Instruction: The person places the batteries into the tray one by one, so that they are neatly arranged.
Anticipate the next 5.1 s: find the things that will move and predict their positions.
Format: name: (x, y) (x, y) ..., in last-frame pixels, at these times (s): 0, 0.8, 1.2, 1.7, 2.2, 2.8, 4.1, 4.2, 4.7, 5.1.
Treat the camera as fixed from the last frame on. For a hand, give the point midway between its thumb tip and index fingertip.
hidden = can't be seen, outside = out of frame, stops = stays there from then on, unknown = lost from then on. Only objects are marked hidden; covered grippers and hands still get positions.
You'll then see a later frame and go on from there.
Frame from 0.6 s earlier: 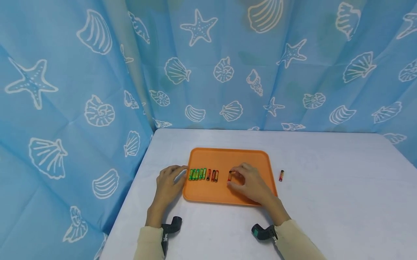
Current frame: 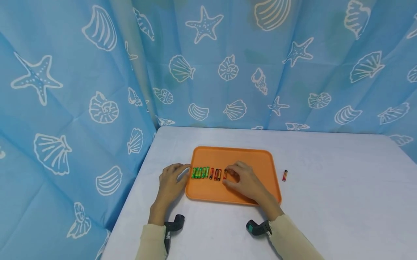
right hand: (227, 175) (233, 174) (246, 173) (259, 173) (271, 173) (282, 172) (285, 173) (284, 173) (281, 171) (279, 170)

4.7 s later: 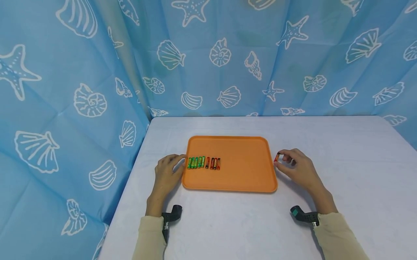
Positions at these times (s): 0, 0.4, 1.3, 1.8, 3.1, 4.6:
red and black battery: (277, 157) (275, 157) (270, 157) (265, 158) (250, 156) (233, 163)
right hand: (277, 158) (274, 158) (270, 158) (266, 158) (252, 158) (235, 164)

